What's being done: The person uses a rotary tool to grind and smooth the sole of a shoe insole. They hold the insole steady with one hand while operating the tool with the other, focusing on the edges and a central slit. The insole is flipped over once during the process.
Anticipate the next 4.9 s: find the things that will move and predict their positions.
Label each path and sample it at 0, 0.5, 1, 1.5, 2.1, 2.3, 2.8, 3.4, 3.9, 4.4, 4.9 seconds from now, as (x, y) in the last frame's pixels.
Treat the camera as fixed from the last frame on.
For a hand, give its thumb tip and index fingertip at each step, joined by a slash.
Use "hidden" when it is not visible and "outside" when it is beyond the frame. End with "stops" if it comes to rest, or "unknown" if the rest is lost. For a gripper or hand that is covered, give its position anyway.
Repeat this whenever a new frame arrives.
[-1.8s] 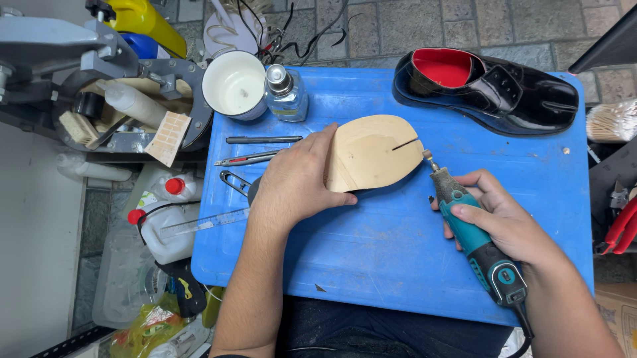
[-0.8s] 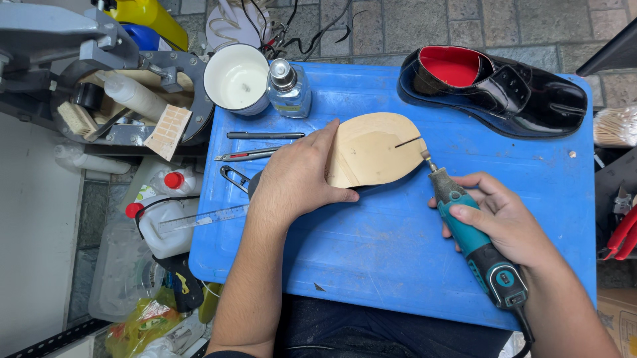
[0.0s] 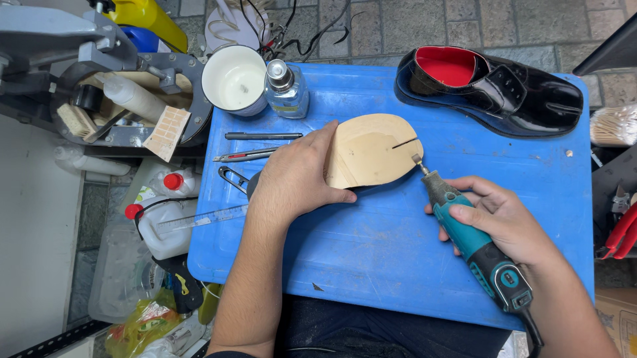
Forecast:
teal rotary tool: (474, 239) (471, 233) (466, 239) (470, 239) (460, 240) (460, 237) (455, 242) (464, 233) (461, 236) (454, 243) (461, 236)
left hand: (350, 206)/(333, 120) (350, 207)/(331, 119) (352, 206)/(329, 116) (352, 205)/(328, 117) (351, 204)/(326, 116) (352, 204)/(325, 117) (354, 204)/(327, 117) (354, 198)/(317, 124) stops
right hand: (452, 207)/(440, 186) (451, 202)/(442, 181) (443, 207)/(432, 186) (446, 211)/(437, 187) (437, 213)/(432, 189) (436, 209)/(431, 187) (432, 215)/(424, 193) (443, 203)/(436, 182) (440, 205)/(433, 187) (434, 216)/(422, 196) (437, 207)/(429, 190)

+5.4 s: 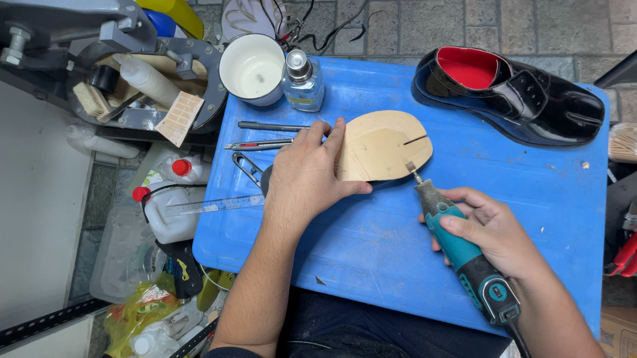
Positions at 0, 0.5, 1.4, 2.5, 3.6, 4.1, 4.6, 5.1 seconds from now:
teal rotary tool: (462, 249) (465, 243) (480, 229) (466, 240) (456, 246) (458, 239) (467, 225) (457, 231)
left hand: (368, 197)/(336, 120) (368, 197)/(338, 119) (351, 208)/(335, 124) (356, 205)/(331, 129) (354, 204)/(326, 128) stops
right hand: (443, 217)/(433, 196) (445, 212)/(438, 192) (463, 194)/(452, 180) (444, 208)/(437, 186) (437, 216)/(428, 194) (438, 210)/(430, 187) (446, 195)/(439, 174) (436, 201)/(427, 179)

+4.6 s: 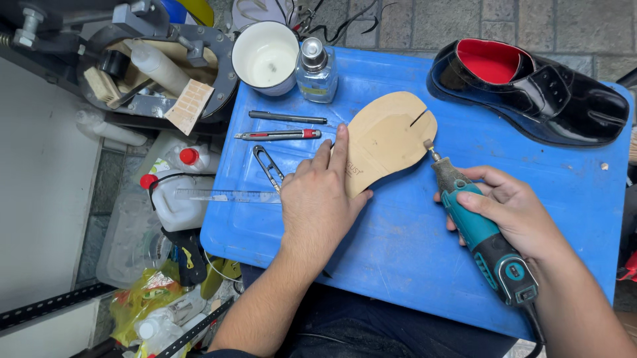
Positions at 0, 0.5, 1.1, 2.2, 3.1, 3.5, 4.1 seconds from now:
teal rotary tool: (480, 228) (469, 234) (467, 239) (467, 236) (461, 242) (461, 244) (458, 247)
right hand: (460, 196)/(452, 175) (449, 202)/(440, 179) (447, 208)/(436, 187) (447, 208)/(439, 185) (442, 214)/(432, 190) (441, 217)/(432, 192) (436, 220)/(427, 195)

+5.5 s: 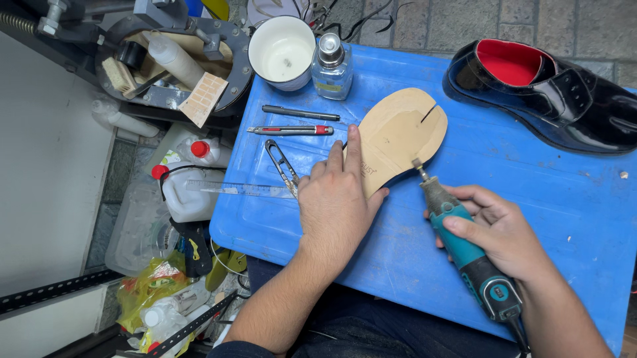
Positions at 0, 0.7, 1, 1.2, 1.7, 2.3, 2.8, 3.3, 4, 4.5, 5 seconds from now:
right hand: (445, 222)/(438, 193) (443, 226)/(434, 198) (440, 228)/(431, 198) (443, 226)/(436, 197) (447, 214)/(440, 187) (447, 215)/(439, 188) (443, 224)/(433, 196) (449, 218)/(441, 190) (451, 210)/(443, 185) (444, 214)/(437, 188) (440, 220)/(431, 194)

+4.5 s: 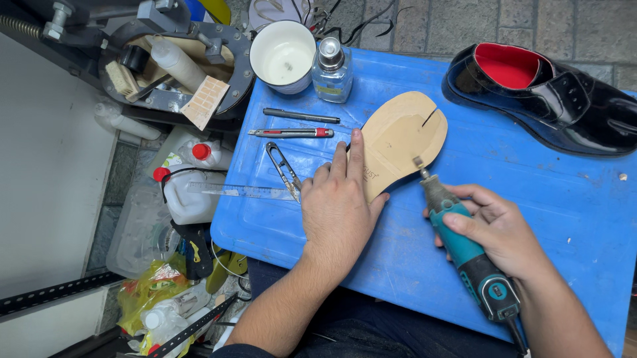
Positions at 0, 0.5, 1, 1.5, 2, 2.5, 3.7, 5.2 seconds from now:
teal rotary tool: (467, 246) (463, 250) (468, 252) (468, 248) (506, 234) (501, 241) (488, 244) (481, 244)
split-toe shoe with tan sole: (376, 170) (378, 170) (379, 170) (374, 166) (380, 160) (382, 153) stops
left hand: (386, 202)/(351, 129) (386, 203)/(352, 129) (388, 202)/(354, 130) (381, 206)/(347, 126) (396, 210)/(395, 103) (395, 205)/(386, 96) stops
right hand: (445, 217)/(438, 190) (440, 222)/(432, 196) (446, 223)/(435, 196) (448, 222)/(441, 192) (500, 197)/(492, 175) (486, 203)/(478, 176) (471, 205)/(465, 181) (464, 208)/(460, 183)

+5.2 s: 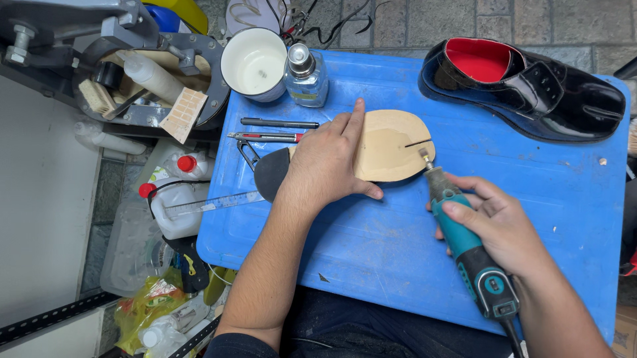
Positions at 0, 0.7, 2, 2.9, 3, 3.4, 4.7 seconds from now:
left hand: (375, 206)/(356, 100) (376, 206)/(356, 99) (376, 208)/(356, 101) (375, 200)/(338, 99) (361, 203)/(333, 112) (365, 198)/(328, 116) (366, 197)/(326, 117)
right hand: (446, 205)/(441, 181) (447, 211)/(441, 183) (445, 211)/(439, 182) (449, 208)/(442, 177) (447, 208)/(440, 179) (446, 199)/(436, 171) (437, 201)/(431, 172)

